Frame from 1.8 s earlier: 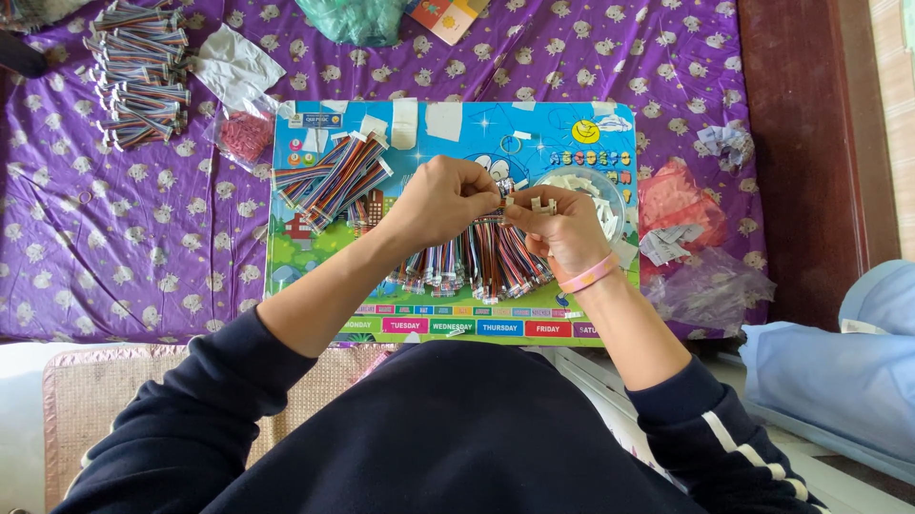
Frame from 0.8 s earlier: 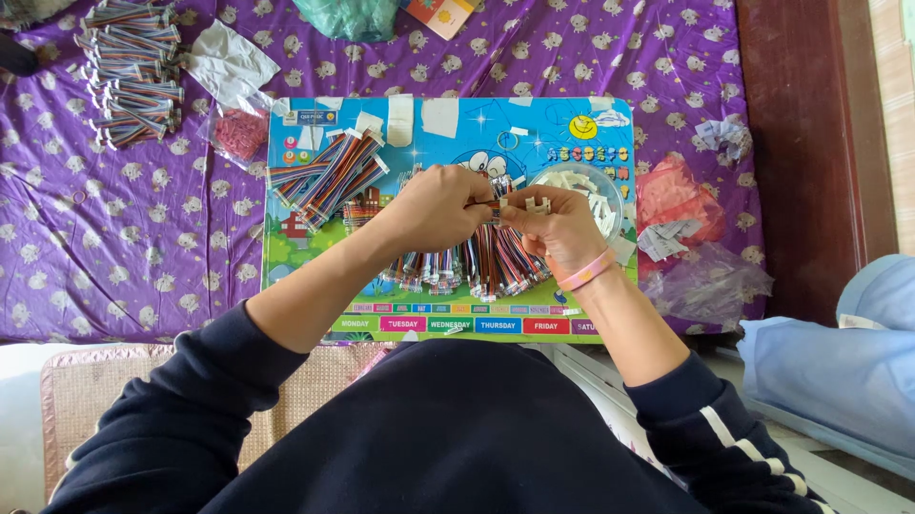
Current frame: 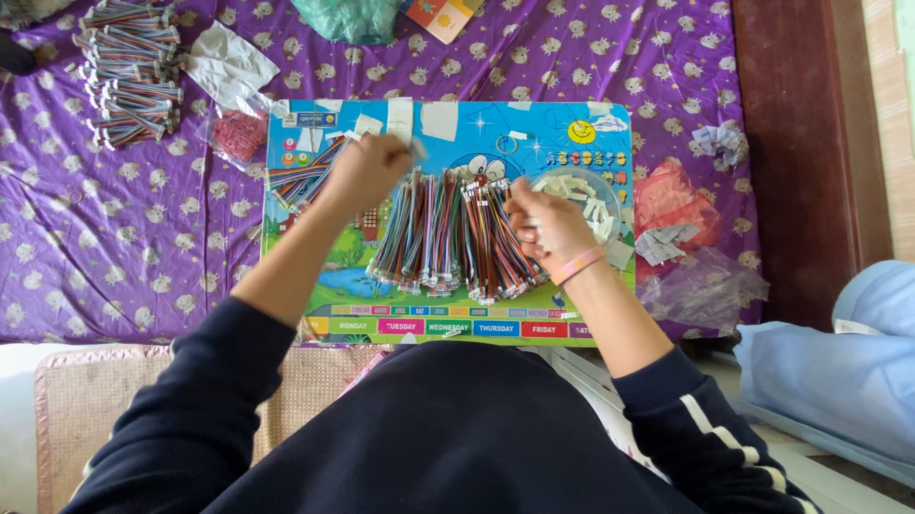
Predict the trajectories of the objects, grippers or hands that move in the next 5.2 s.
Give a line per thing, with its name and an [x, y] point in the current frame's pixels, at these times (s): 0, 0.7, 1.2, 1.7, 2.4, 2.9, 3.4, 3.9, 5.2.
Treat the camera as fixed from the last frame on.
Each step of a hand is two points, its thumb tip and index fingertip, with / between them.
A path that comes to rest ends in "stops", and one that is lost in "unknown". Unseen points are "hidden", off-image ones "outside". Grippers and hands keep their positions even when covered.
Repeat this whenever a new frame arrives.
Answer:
multicolored wire bundle: [357, 168] [339, 194] stops
multicolored wire bundle: hidden [516, 241] [523, 216] [506, 164] [521, 137] [482, 157] [486, 217] [479, 238] [475, 242]
white plastic connector: [417, 148] [379, 166] stops
left hand: [409, 165]/[408, 162] [522, 277]/[527, 268] [522, 199]/[524, 184] [528, 207]/[531, 188] [509, 191]/[509, 201] [493, 144]/[504, 150] [515, 160]/[515, 174] [517, 202]/[512, 207] [513, 206]/[506, 211]
right hand: [518, 181]/[508, 206] [538, 196]/[533, 229] [507, 211]/[518, 224] [571, 166]/[561, 207] [513, 207]/[505, 224] [499, 234]/[508, 246] [518, 180]/[529, 216] [516, 170]/[522, 192] [520, 171]/[544, 216]

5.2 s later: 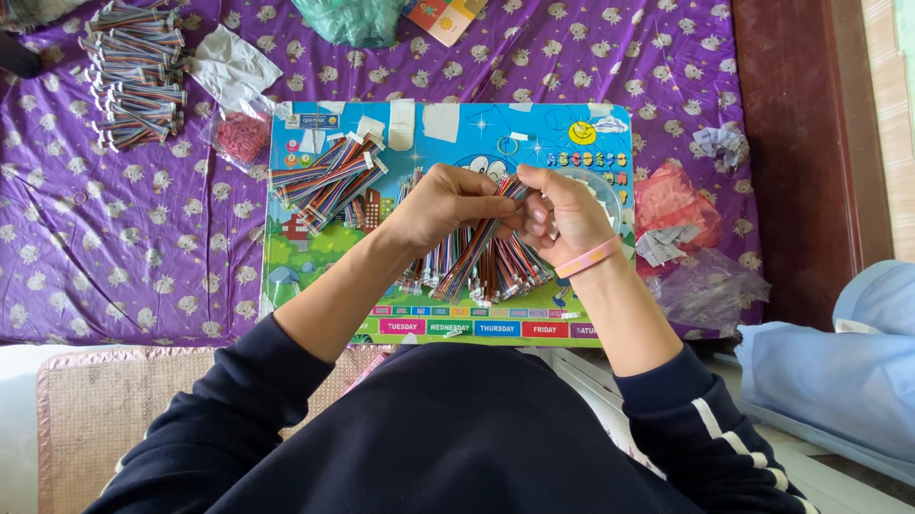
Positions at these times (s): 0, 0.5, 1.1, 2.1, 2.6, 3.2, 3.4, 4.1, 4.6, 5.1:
multicolored wire bundle: [476, 241] [478, 234] [458, 227] [434, 236] [432, 239] [429, 240] [431, 238] [436, 239] [430, 211] [343, 171]
white plastic connector: hidden hidden [527, 193] [509, 210] [508, 218] [501, 219] [502, 217] [497, 220] [505, 207] [410, 158]
left hand: [514, 206]/[506, 211] [516, 201]/[517, 211] [502, 198]/[505, 203] [492, 225]/[495, 228] [491, 234]/[494, 232] [488, 231]/[487, 233] [489, 230]/[488, 232] [483, 227]/[488, 241] [488, 210]/[479, 228] [400, 164]/[393, 169]
right hand: [521, 172]/[544, 215] [515, 161]/[535, 216] [529, 197]/[517, 184] [517, 209]/[509, 202] [519, 216]/[507, 206] [509, 219]/[502, 211] [510, 220]/[506, 213] [496, 228]/[497, 219] [505, 210]/[507, 204] [535, 175]/[525, 201]

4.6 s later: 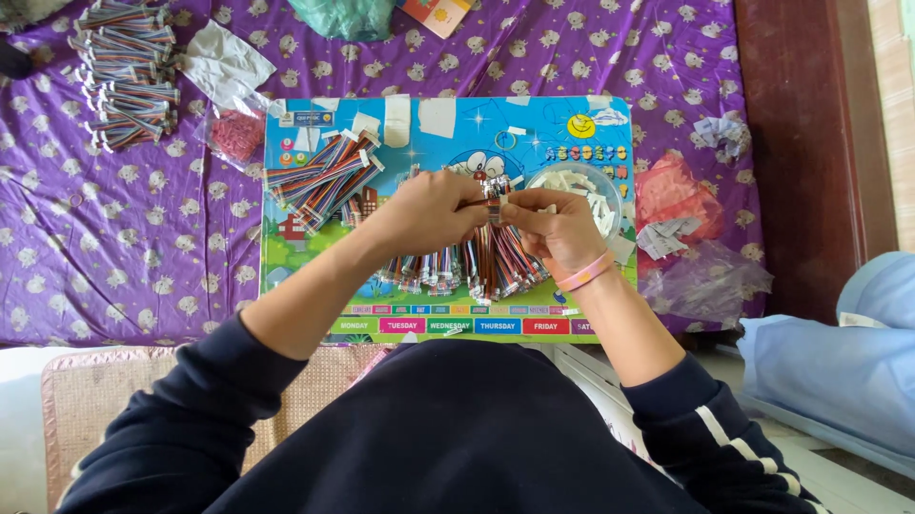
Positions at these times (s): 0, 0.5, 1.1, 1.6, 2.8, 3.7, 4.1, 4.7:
multicolored wire bundle: [425, 216] [337, 172] [338, 185] stops
multicolored wire bundle: hidden hidden [483, 239] [486, 179] [464, 167] [476, 245] [476, 252] [469, 242]
white plastic connector: [502, 208] [406, 156] [388, 161] stops
left hand: [485, 210]/[477, 228] [396, 162]/[389, 167] [485, 239]/[467, 246] [497, 215]/[514, 212] [446, 100]/[456, 103] [501, 205]/[495, 213] [515, 213]/[510, 224] [507, 200]/[506, 210]
right hand: [503, 209]/[505, 202] [533, 172]/[523, 199] [485, 225]/[484, 254] [501, 223]/[494, 223] [493, 227]/[498, 235] [516, 169]/[526, 209] [505, 179]/[509, 198] [524, 171]/[510, 195]

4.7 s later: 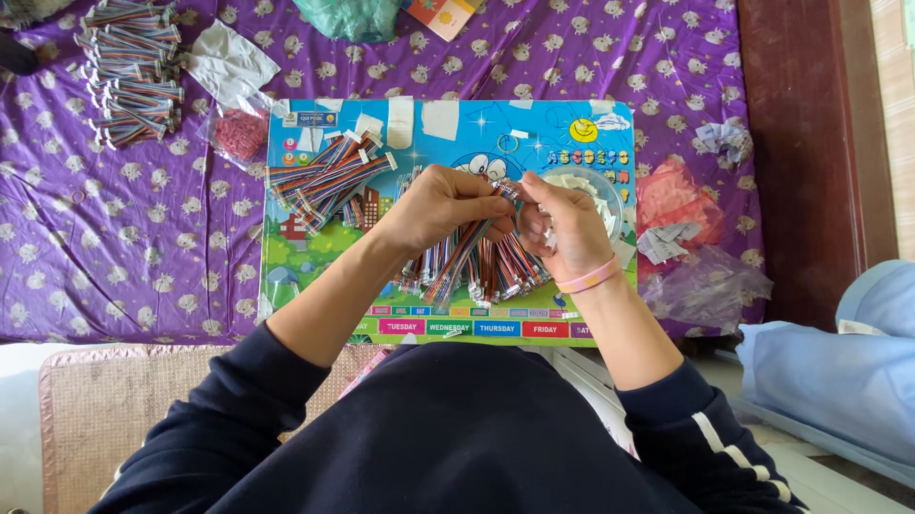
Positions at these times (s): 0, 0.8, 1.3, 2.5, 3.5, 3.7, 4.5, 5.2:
multicolored wire bundle: [469, 246] [471, 247] [466, 255] [448, 255] [421, 249] stops
left hand: [507, 204]/[506, 214] [513, 206]/[512, 213] [507, 213]/[508, 223] [492, 229]/[497, 234] [481, 247]/[482, 248] stops
right hand: [524, 176]/[510, 199] [523, 179]/[535, 220] [514, 185]/[518, 233] [517, 207]/[509, 203] [510, 230]/[498, 225] [510, 231]/[499, 224] [502, 239]/[493, 226] [499, 236]/[493, 224]

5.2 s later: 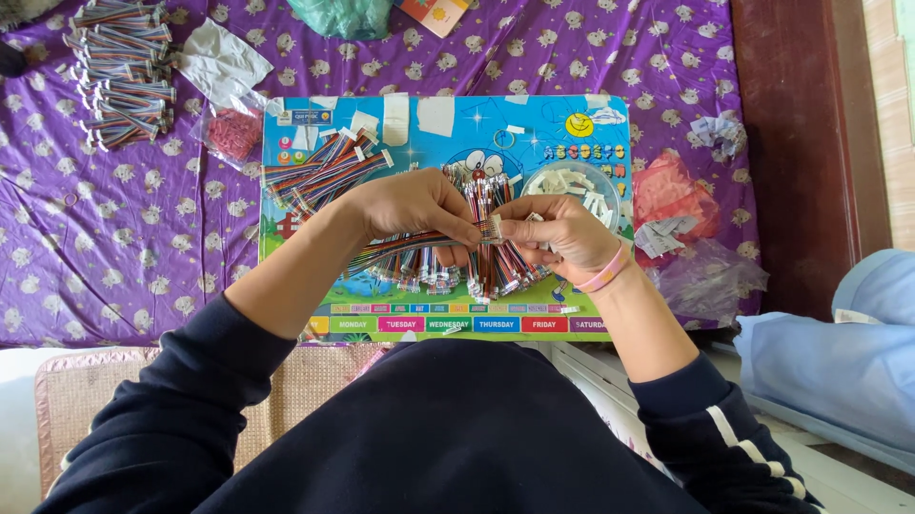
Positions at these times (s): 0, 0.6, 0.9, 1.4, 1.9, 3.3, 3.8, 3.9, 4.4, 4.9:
multicolored wire bundle: [417, 241] [416, 238] [416, 244] [417, 241] [422, 252] [441, 229] [448, 232] [448, 233] [440, 240] [444, 232]
white plastic connector: [495, 227] [496, 228] [496, 230] [498, 228] [495, 226] [510, 214] stops
left hand: [476, 242]/[480, 243] [478, 240]/[481, 241] [479, 243]/[482, 246] [481, 239]/[482, 245] [484, 237]/[487, 247] [478, 199]/[483, 203] [494, 201]/[495, 205] [494, 194]/[494, 202] [492, 206]/[485, 214] [497, 204]/[493, 212]
right hand: [500, 230]/[494, 217] [501, 231]/[494, 220] [502, 231]/[495, 223] [502, 232]/[497, 222] [495, 234]/[495, 228] [507, 217]/[510, 215] stops

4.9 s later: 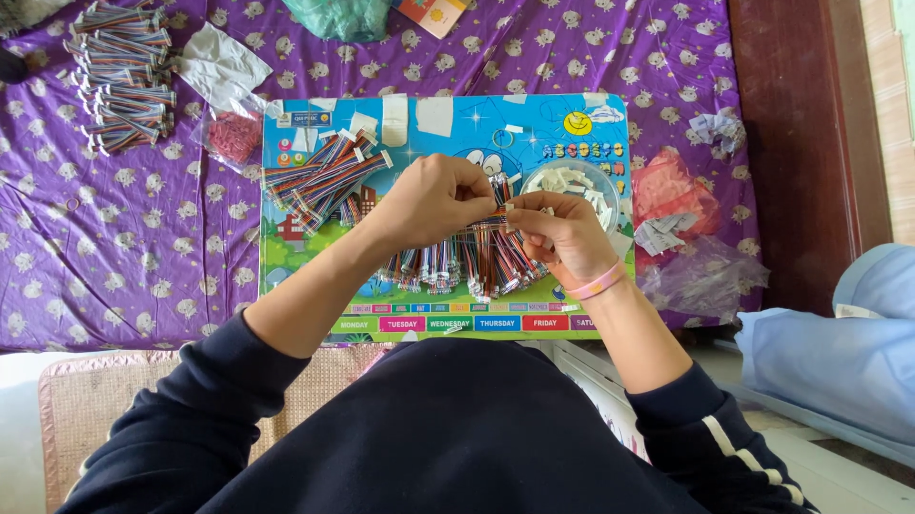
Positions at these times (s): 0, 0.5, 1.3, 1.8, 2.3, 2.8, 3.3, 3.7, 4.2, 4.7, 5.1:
multicolored wire bundle: [440, 231] [442, 195] [439, 196] [425, 209] [361, 175] stops
multicolored wire bundle: hidden hidden hidden hidden hidden [447, 217] [495, 180] [493, 156] [487, 148] [475, 214] [469, 229]
left hand: [494, 204]/[489, 211] [497, 221]/[491, 217] [489, 208]/[481, 216] [482, 203]/[474, 217] [446, 257]/[430, 251] [440, 246]/[433, 229] [488, 237]/[479, 216] [496, 206]/[508, 220] [504, 180]/[511, 191] [517, 168]/[517, 178] [509, 189]/[505, 192]
right hand: [509, 215]/[508, 211] [527, 199]/[519, 197] [526, 200]/[519, 198] [506, 203]/[506, 209] [557, 191]/[537, 206] [453, 238]/[449, 264] [490, 229]/[483, 243] [490, 231]/[486, 240] [490, 223]/[503, 233] [522, 141]/[533, 182] [506, 150]/[530, 197]

